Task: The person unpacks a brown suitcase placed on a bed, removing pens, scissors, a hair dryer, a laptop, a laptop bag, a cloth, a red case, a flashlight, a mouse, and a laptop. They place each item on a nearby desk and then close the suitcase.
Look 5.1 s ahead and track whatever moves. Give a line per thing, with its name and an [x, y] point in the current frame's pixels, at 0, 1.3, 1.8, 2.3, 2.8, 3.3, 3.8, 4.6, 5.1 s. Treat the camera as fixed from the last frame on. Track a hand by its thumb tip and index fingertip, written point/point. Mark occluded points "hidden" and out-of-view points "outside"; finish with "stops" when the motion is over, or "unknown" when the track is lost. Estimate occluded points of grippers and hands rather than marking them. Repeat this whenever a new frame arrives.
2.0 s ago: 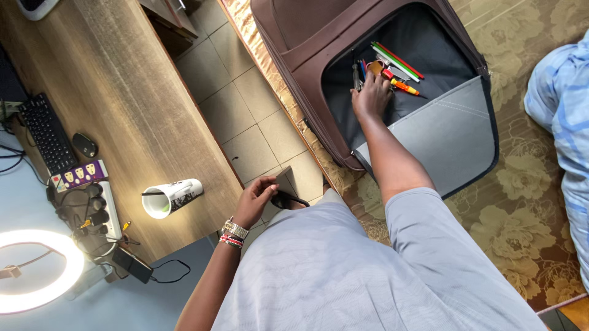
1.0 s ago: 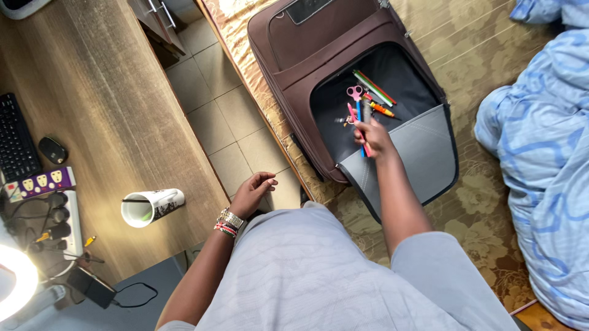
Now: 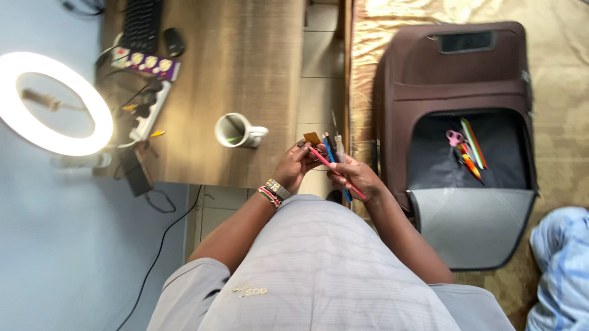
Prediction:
pinkish-red pencil: [336, 172] [267, 172] [246, 161] [215, 135] [184, 135] [191, 132] [233, 126] hidden hidden
blue pencil and clear screwdriver bunch: [337, 156] [269, 158] [251, 144] [236, 127] [248, 127] [217, 131] hidden hidden hidden
keys with brown tag: [310, 141] [229, 131] hidden hidden hidden hidden hidden hidden hidden
left hand: [308, 142]/[317, 142] [231, 118]/[238, 115] [229, 137]/[244, 142] [189, 123]/[197, 124] [157, 115]/[163, 114] [159, 122]/[164, 122] [214, 137]/[210, 118] [240, 137]/[225, 107] [272, 135]/[277, 134]
right hand: [333, 165]/[320, 152] [261, 165]/[260, 145] [239, 150]/[239, 138] [233, 139]/[233, 129] [257, 127]/[263, 121] [234, 116]/[232, 109] [248, 125]/[243, 122] [252, 150]/[251, 143] [308, 160]/[307, 156]

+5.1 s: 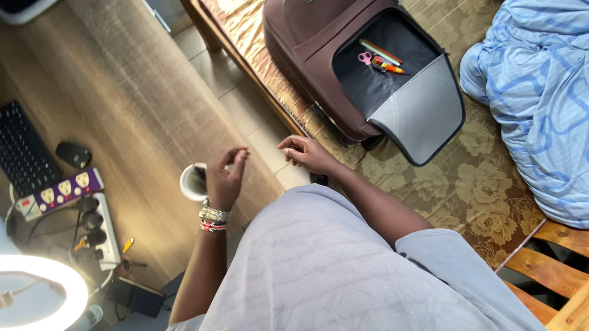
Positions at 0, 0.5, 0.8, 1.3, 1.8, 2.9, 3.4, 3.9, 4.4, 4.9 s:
bunch of colored pencils and orange pen: [383, 58] [383, 58] [383, 58] [373, 59] [382, 50] [268, 112] [180, 128] [182, 151] [188, 158] [193, 163]
left hand: [243, 153]/[245, 150] [327, 121]/[325, 118] [355, 104]/[353, 102] [357, 97]/[352, 95] [355, 95]/[351, 94] [264, 166]/[263, 161] [200, 205]/[188, 198] [186, 200]/[171, 184] [186, 192]/[176, 179] [179, 191]/[174, 182]
right hand: [285, 152]/[281, 150] [357, 94]/[357, 88] [372, 66]/[387, 48] [370, 70]/[376, 59] [375, 62]/[383, 56] [268, 121]/[265, 121] [172, 148]/[176, 139] [176, 171]/[174, 163] [178, 179]/[177, 171] [178, 178]/[177, 173]

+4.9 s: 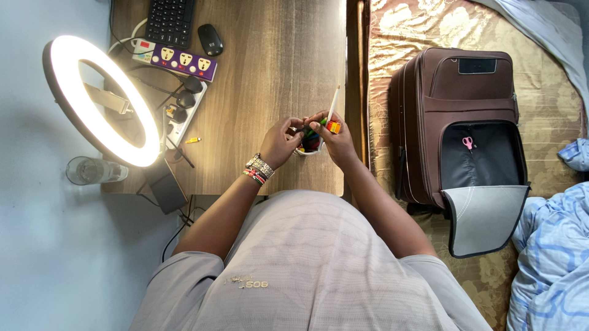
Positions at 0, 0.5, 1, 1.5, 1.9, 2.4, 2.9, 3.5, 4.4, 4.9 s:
pink scissors: [468, 144] [468, 144] [468, 144] [468, 144] [468, 144] [468, 144] [468, 144] [468, 144] [448, 149] [386, 129]
bunch of colored pencils and orange pen: [328, 122] [328, 122] [353, 109] [324, 137] [311, 139] stops
left hand: [302, 134]/[302, 124] [310, 131]/[310, 119] [309, 131]/[312, 131] [277, 120]/[284, 117] [300, 126]/[306, 123] [308, 133]/[311, 129] [356, 134]/[357, 122] [453, 151]/[449, 141] [458, 151]/[451, 144] [359, 125]/[351, 102]
right hand: [314, 124]/[315, 120] [330, 107]/[327, 104] [350, 97]/[344, 93] [321, 136]/[321, 130] [317, 141]/[314, 130] [338, 149]/[337, 137] [386, 146]/[381, 140] [465, 146]/[483, 138] [454, 147]/[451, 139] [392, 132]/[386, 122]

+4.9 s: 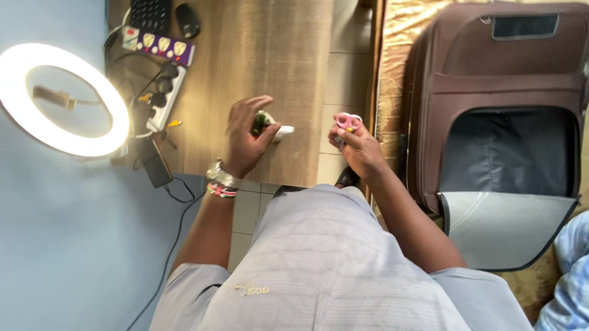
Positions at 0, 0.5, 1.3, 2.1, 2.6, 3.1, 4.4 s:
white printed mug: [267, 128] [259, 132] [269, 128] [269, 127] [300, 51] outside hidden
pink scissors: [347, 124] [257, 120] [269, 137] [269, 137] [269, 137] [269, 137] hidden
left hand: [278, 128]/[268, 102] [261, 152]/[230, 110] [260, 146]/[250, 113] [292, 167]/[268, 144] [298, 156]/[269, 139] [298, 87]/[266, 71] [299, 57]/[279, 26]
right hand: [340, 130]/[338, 118] [241, 131]/[242, 118] [281, 134]/[290, 123] [285, 120]/[291, 123] [321, 51]/[318, 57] outside outside

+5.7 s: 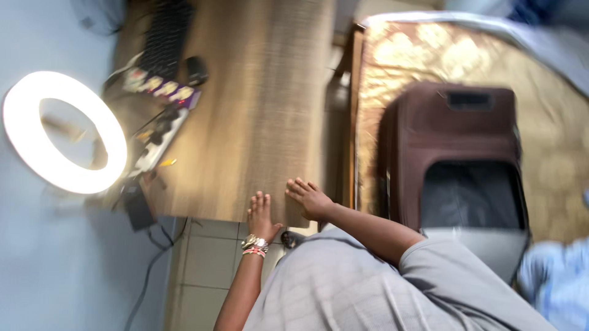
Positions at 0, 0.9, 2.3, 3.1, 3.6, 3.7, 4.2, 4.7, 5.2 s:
brown suitcase: [456, 170] [456, 170] [459, 168] [464, 161] [457, 162] [456, 165] [462, 165] [463, 163] [455, 166]
left hand: [280, 224]/[266, 193] [321, 211]/[325, 193] [395, 221]/[395, 211] [421, 140]/[421, 139] [426, 144]/[427, 145] [425, 142]/[426, 144] [440, 112]/[441, 112] [477, 109]/[490, 101] [468, 124]/[483, 118]
right hand: [305, 209]/[288, 187] [408, 238]/[401, 235] [412, 223]/[410, 222] [428, 158]/[423, 156] [478, 161]/[474, 158] [491, 166]/[487, 161] [510, 168]/[508, 166] [516, 172]/[515, 176] [510, 167]/[512, 170]

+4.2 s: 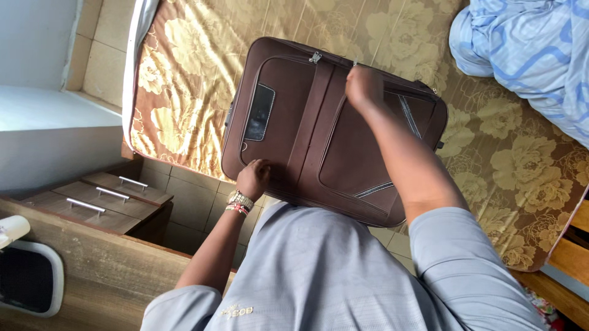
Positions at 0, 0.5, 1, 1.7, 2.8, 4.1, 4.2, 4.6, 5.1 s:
brown suitcase: [333, 131] [332, 131] [333, 129] [332, 130] [333, 135] [333, 132] [333, 132] [327, 134] [322, 139]
left hand: [268, 167]/[269, 162] [276, 124]/[271, 105] [291, 125]/[287, 100] [291, 134]/[287, 110] [322, 191]/[316, 159] [327, 208]/[327, 199] [331, 221]/[333, 215] [325, 216]/[326, 216] [331, 213]/[333, 216]
right hand: [355, 79]/[352, 79] [362, 82]/[367, 84] [353, 79]/[358, 76] [443, 90]/[441, 88] [427, 93]/[424, 92] [383, 224]/[382, 224] [373, 226]/[372, 225] [335, 215]/[333, 215] [337, 226]/[336, 228]

